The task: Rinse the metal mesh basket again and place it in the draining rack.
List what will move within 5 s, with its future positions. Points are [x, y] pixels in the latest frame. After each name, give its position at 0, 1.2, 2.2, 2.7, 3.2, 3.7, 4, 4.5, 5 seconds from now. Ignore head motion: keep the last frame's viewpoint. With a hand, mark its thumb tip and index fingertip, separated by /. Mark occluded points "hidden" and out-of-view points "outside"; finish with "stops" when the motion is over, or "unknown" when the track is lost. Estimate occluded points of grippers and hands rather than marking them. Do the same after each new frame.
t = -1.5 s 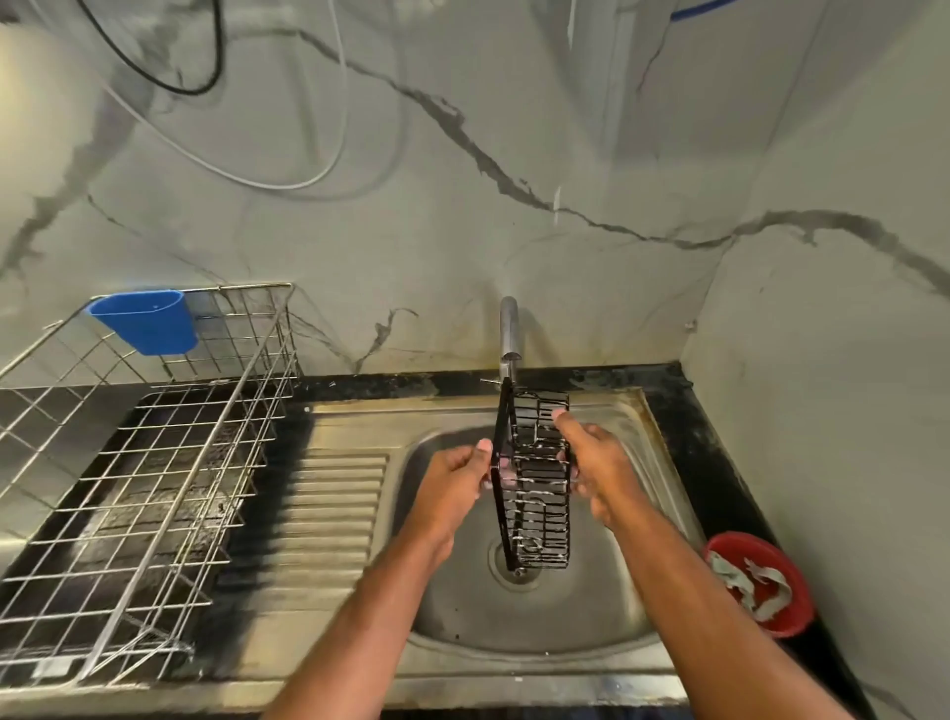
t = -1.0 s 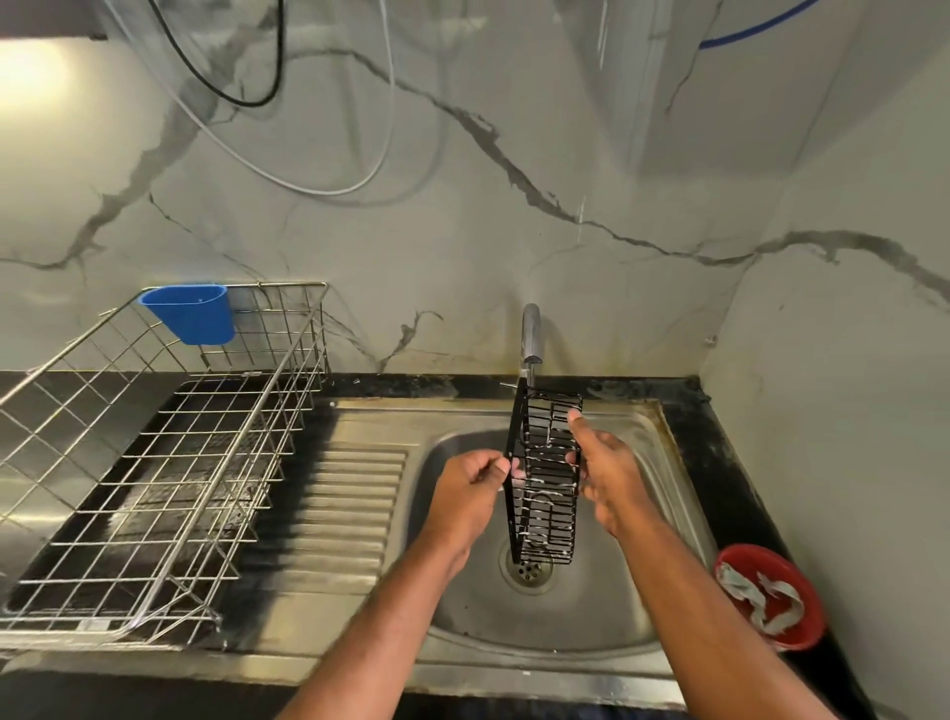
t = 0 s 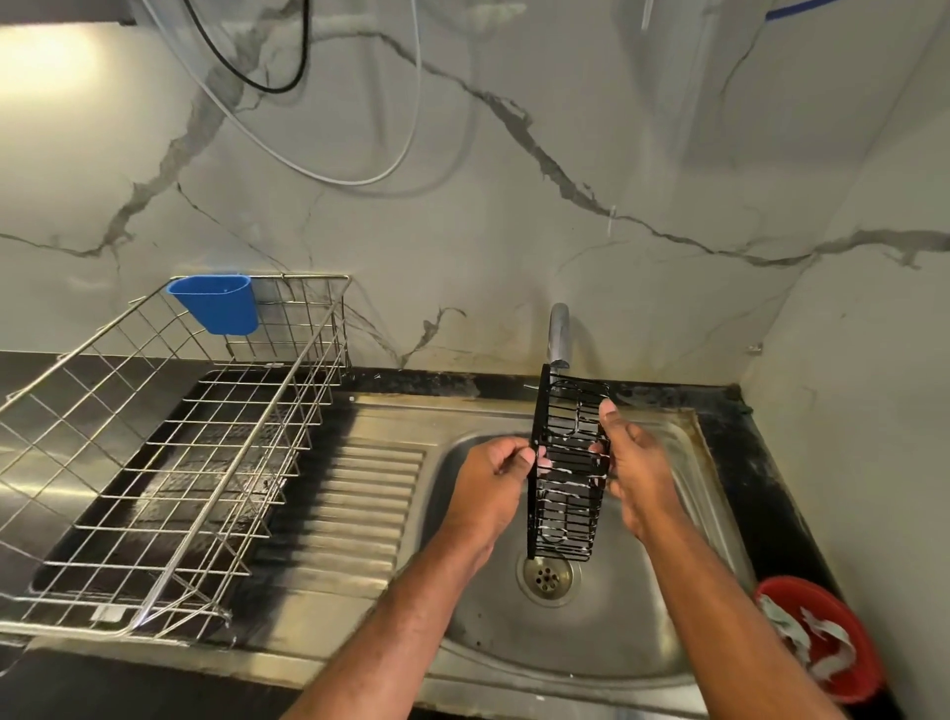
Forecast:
black wire mesh basket: [568, 463] [561, 469] [566, 462] [569, 467] [563, 464] [565, 490] [567, 486] [567, 483] [566, 495]
left hand: [530, 456]/[545, 448] [538, 470]/[547, 476] [545, 466]/[551, 463] [539, 459]/[550, 458] [536, 451]/[546, 451] [540, 444]/[550, 443] [541, 443]/[553, 440] [535, 437]/[547, 436] [531, 423]/[543, 427]
right hand: [604, 406]/[591, 428] [593, 419]/[580, 428] [599, 410]/[585, 421] [604, 407]/[599, 417] [596, 404]/[590, 422] [606, 411]/[588, 436] [611, 411]/[594, 434] [608, 408]/[590, 432] [609, 429]/[603, 440]

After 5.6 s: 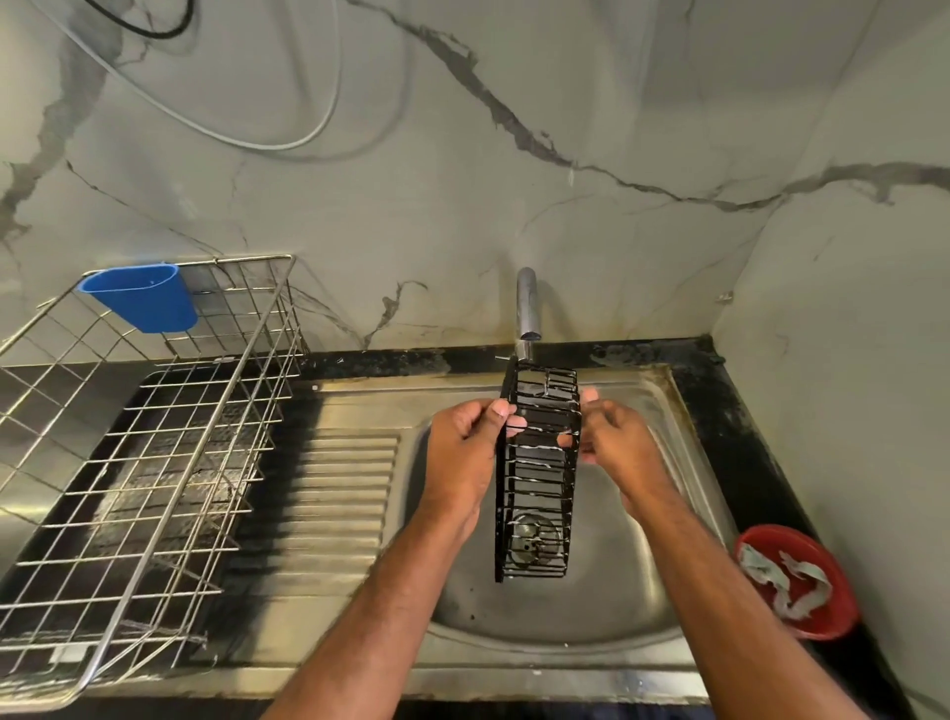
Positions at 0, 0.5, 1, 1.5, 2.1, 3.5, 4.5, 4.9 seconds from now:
black wire mesh basket: [539, 471] [519, 441] [520, 425] [514, 423] [520, 427] [529, 434] [552, 418] [566, 425]
left hand: [500, 405]/[515, 410] [506, 427]/[518, 426] [522, 425]/[529, 442] [486, 409]/[505, 423] [520, 418]/[529, 415] [532, 425]/[546, 427] [481, 392]/[476, 399] [503, 403]/[500, 394]
right hand: [585, 403]/[573, 412] [561, 394]/[549, 393] [570, 398]/[554, 387] [556, 398]/[541, 387] [579, 378]/[548, 385] [559, 454]/[594, 468] [609, 416]/[621, 365] [618, 426]/[630, 374]

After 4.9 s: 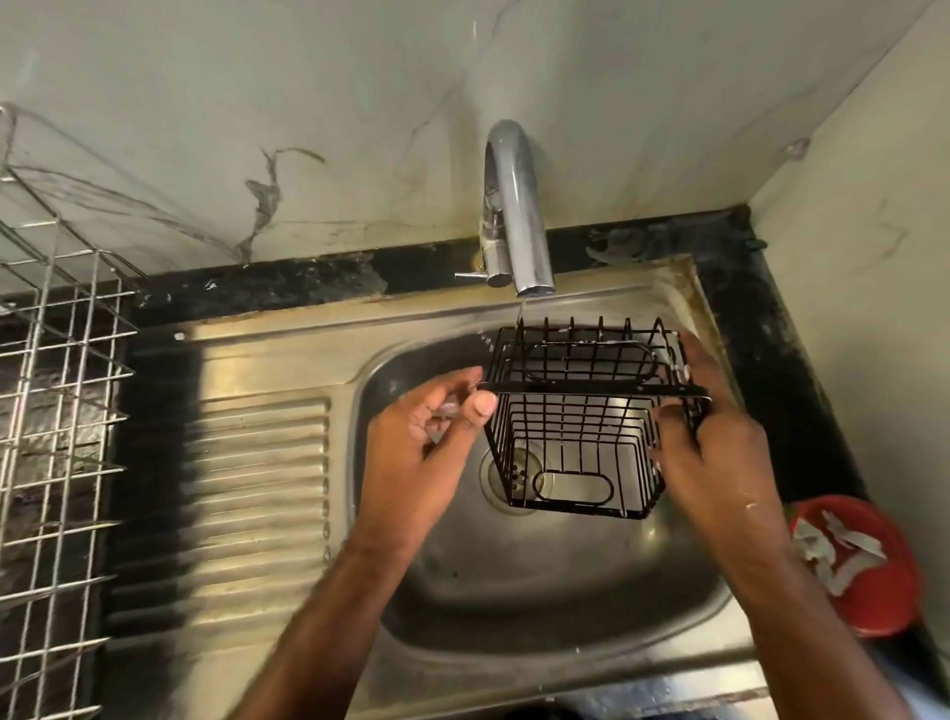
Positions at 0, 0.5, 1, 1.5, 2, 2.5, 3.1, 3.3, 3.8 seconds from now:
black wire mesh basket: [586, 414] [579, 388] [559, 376] [538, 402] [520, 452] [552, 468] [525, 447] [525, 449] [502, 449]
left hand: [486, 395]/[477, 367] [495, 414]/[488, 375] [473, 420]/[471, 391] [452, 434]/[458, 411] [452, 441]/[443, 420] [469, 436]/[464, 430] [444, 447]/[437, 437] [442, 452]/[436, 439] [409, 439]/[403, 416]
right hand: [659, 401]/[686, 322] [648, 396]/[676, 317] [616, 382]/[647, 299] [605, 398]/[619, 309] [602, 394]/[595, 369] [638, 362]/[621, 332] [616, 358]/[599, 314] [629, 368]/[608, 319] [610, 372]/[585, 325]

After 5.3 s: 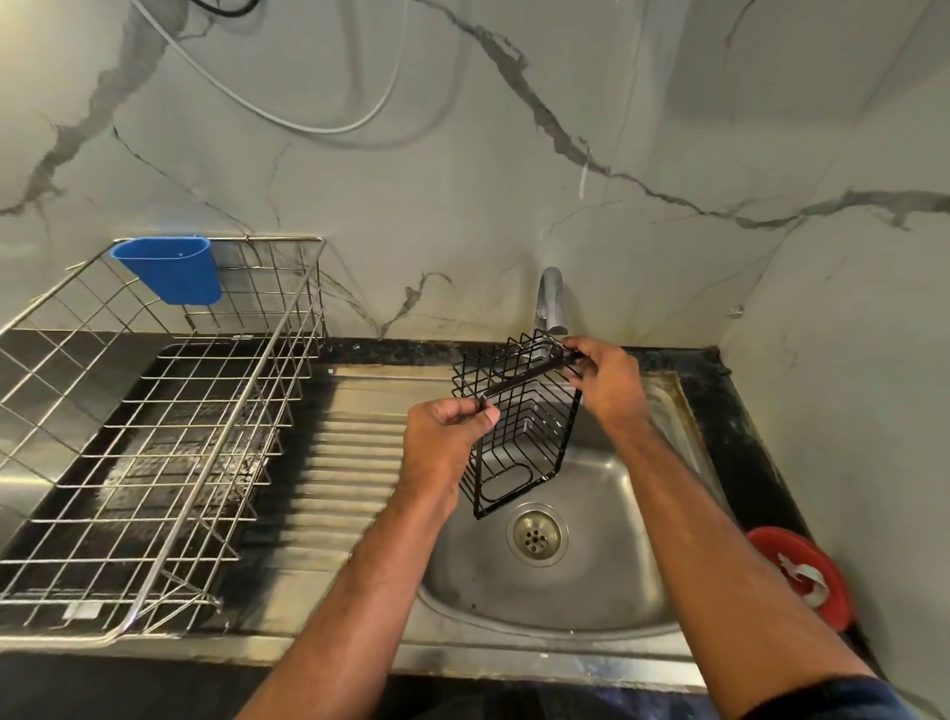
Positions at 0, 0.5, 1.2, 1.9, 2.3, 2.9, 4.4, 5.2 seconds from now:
black wire mesh basket: [517, 420] [518, 422] [514, 420] [506, 413] [534, 420] [539, 433] [550, 442] [538, 479]
left hand: [496, 420]/[488, 405] [497, 403]/[494, 408] [506, 398]/[506, 410] [489, 412]/[448, 404] [523, 425]/[500, 413] [518, 406]/[520, 419] [534, 451]/[533, 453] [532, 430]/[525, 422]
right hand: [579, 371]/[566, 343] [578, 361]/[563, 337] [571, 351]/[559, 329] [557, 345]/[540, 331] [558, 340]/[548, 325] [559, 345]/[549, 340] [604, 395]/[572, 395] [583, 403]/[573, 393]

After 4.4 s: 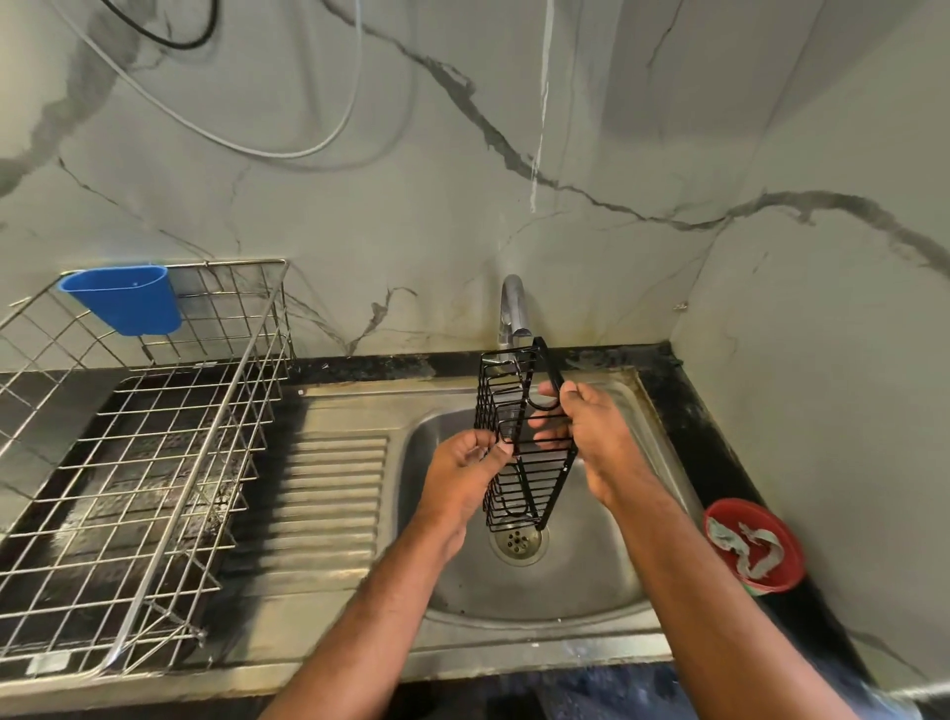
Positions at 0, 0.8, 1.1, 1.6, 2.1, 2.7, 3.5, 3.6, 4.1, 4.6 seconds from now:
black wire mesh basket: [524, 436] [516, 473] [531, 461] [503, 460] [505, 463] [501, 465] [494, 451] [492, 451] [505, 451] [512, 431]
left hand: [509, 446]/[509, 448] [506, 427]/[499, 420] [504, 414]/[500, 411] [427, 419]/[466, 448] [457, 443]/[469, 464] [440, 445]/[470, 475] [482, 463]/[478, 490] [478, 460]/[473, 486] [495, 428]/[485, 468] [510, 427]/[499, 441]
right hand: [569, 387]/[540, 390] [551, 397]/[542, 389] [564, 379]/[547, 374] [557, 370]/[542, 367] [562, 380]/[549, 374] [551, 372]/[529, 371] [519, 358]/[513, 359] [522, 354]/[514, 357] [534, 376]/[516, 385] [528, 358]/[515, 364]

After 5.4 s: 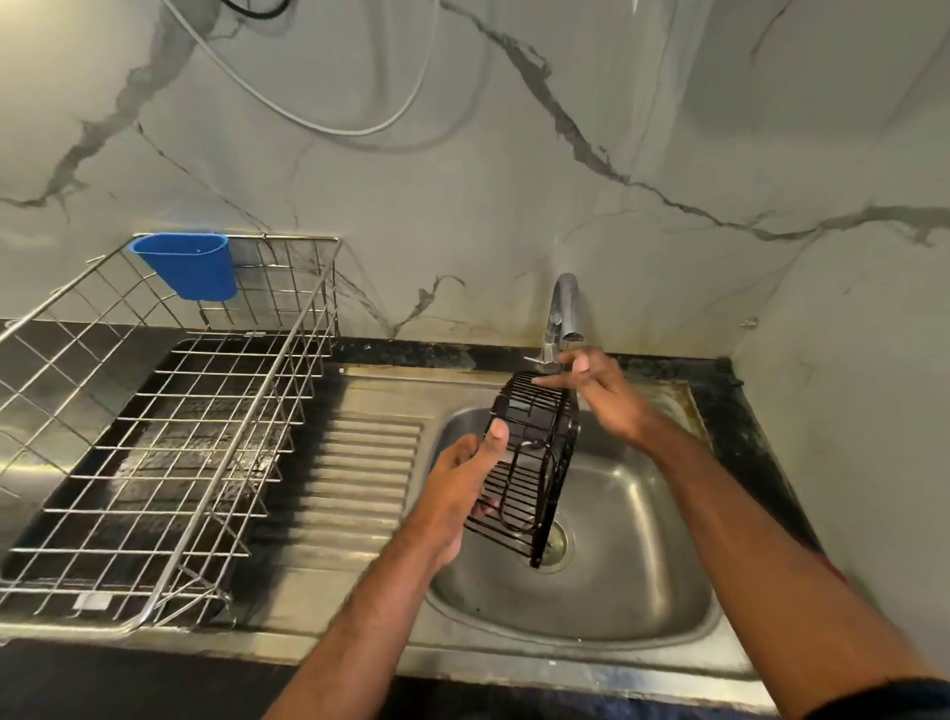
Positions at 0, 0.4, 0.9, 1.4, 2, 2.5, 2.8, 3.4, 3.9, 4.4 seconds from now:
black wire mesh basket: [524, 465] [510, 465] [527, 460] [539, 464] [551, 486] [522, 470] [520, 468] [533, 474] [532, 470] [533, 465]
left hand: [511, 427]/[510, 454] [497, 397]/[498, 426] [519, 385]/[515, 424] [524, 365]/[520, 423] [476, 373]/[502, 404] [477, 437]/[478, 457] [473, 413]/[480, 437] stops
right hand: [574, 358]/[542, 375] [555, 364]/[530, 387] [562, 467]/[558, 403] [597, 412]/[583, 402] [593, 407]/[584, 399] [564, 383]/[567, 386] [568, 389]/[566, 384] [590, 391]/[595, 374] [590, 387]/[598, 369] [592, 385]/[598, 366]

